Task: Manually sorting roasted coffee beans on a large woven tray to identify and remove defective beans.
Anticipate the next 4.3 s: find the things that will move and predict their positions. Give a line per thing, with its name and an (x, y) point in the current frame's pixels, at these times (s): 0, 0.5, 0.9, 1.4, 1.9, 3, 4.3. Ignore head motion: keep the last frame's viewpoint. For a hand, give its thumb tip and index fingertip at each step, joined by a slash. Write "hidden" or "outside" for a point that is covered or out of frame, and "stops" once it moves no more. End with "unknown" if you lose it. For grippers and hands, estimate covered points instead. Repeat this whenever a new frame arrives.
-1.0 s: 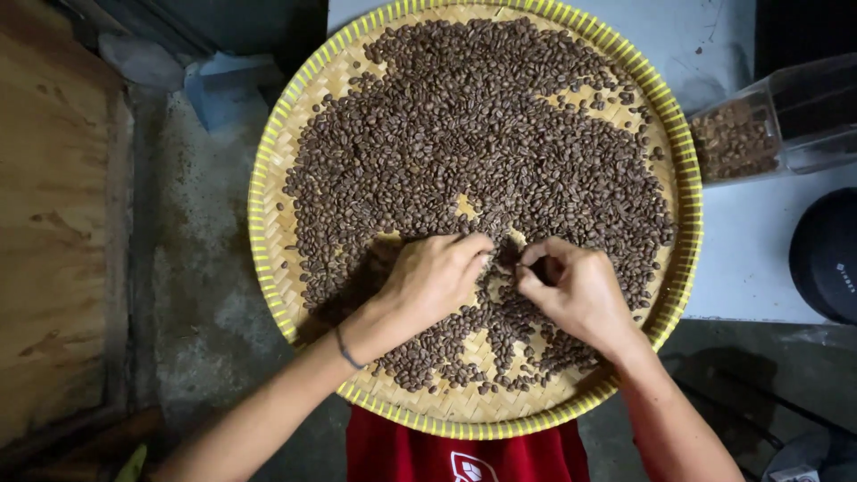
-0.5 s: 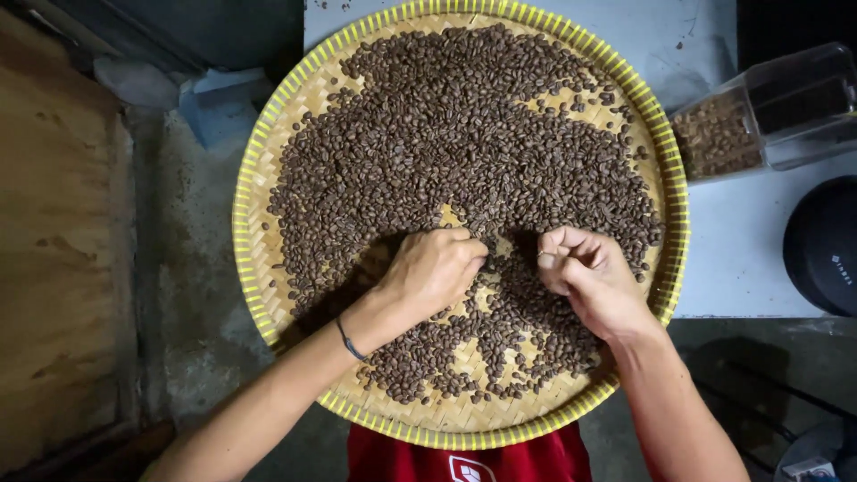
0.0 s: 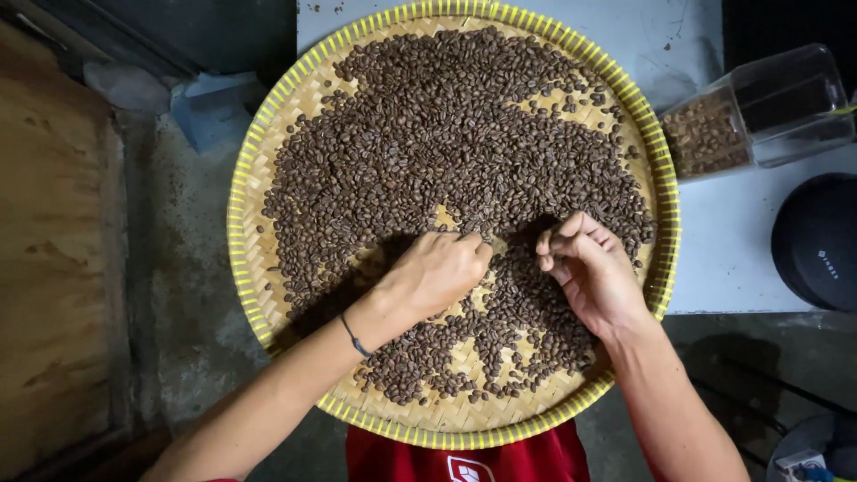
left hand: (468, 263)/(472, 266) (484, 211)/(490, 222) (516, 222)/(539, 187) (548, 237)/(550, 171) (514, 294)/(514, 231) (382, 247)/(355, 196) (431, 252)/(399, 191)
right hand: (552, 243)/(560, 238) (543, 226)/(515, 220) (534, 212)/(505, 214) (573, 206)/(593, 235) outside/(792, 91) (375, 315)/(379, 242) (520, 263)/(507, 253)

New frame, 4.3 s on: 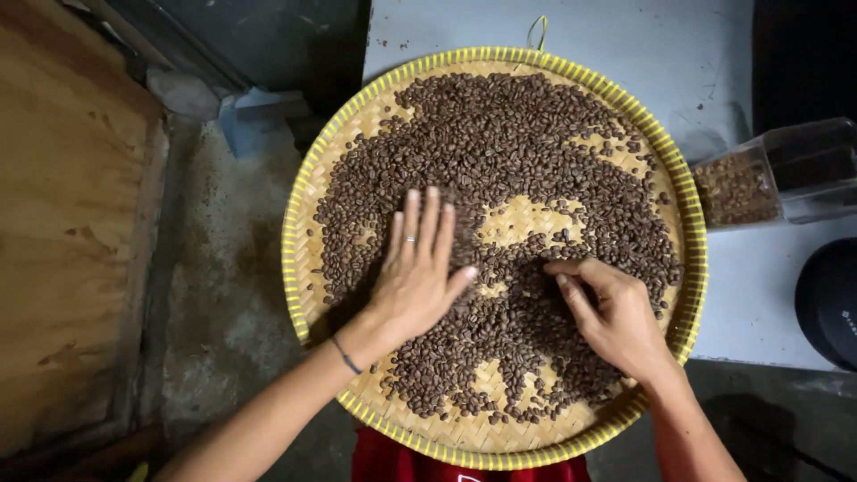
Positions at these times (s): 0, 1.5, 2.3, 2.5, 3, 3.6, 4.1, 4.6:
left hand: (474, 265)/(449, 207) (410, 304)/(411, 322) (465, 266)/(476, 258) (475, 270)/(486, 256) (469, 266)/(472, 262) (473, 263)/(470, 253) (556, 238)/(552, 247) (569, 310)/(576, 247)
right hand: (558, 284)/(546, 274) (542, 281)/(527, 295) (497, 275)/(492, 260) (510, 268)/(503, 255) (543, 275)/(535, 263) (539, 268)/(530, 261) (572, 254)/(575, 251) outside

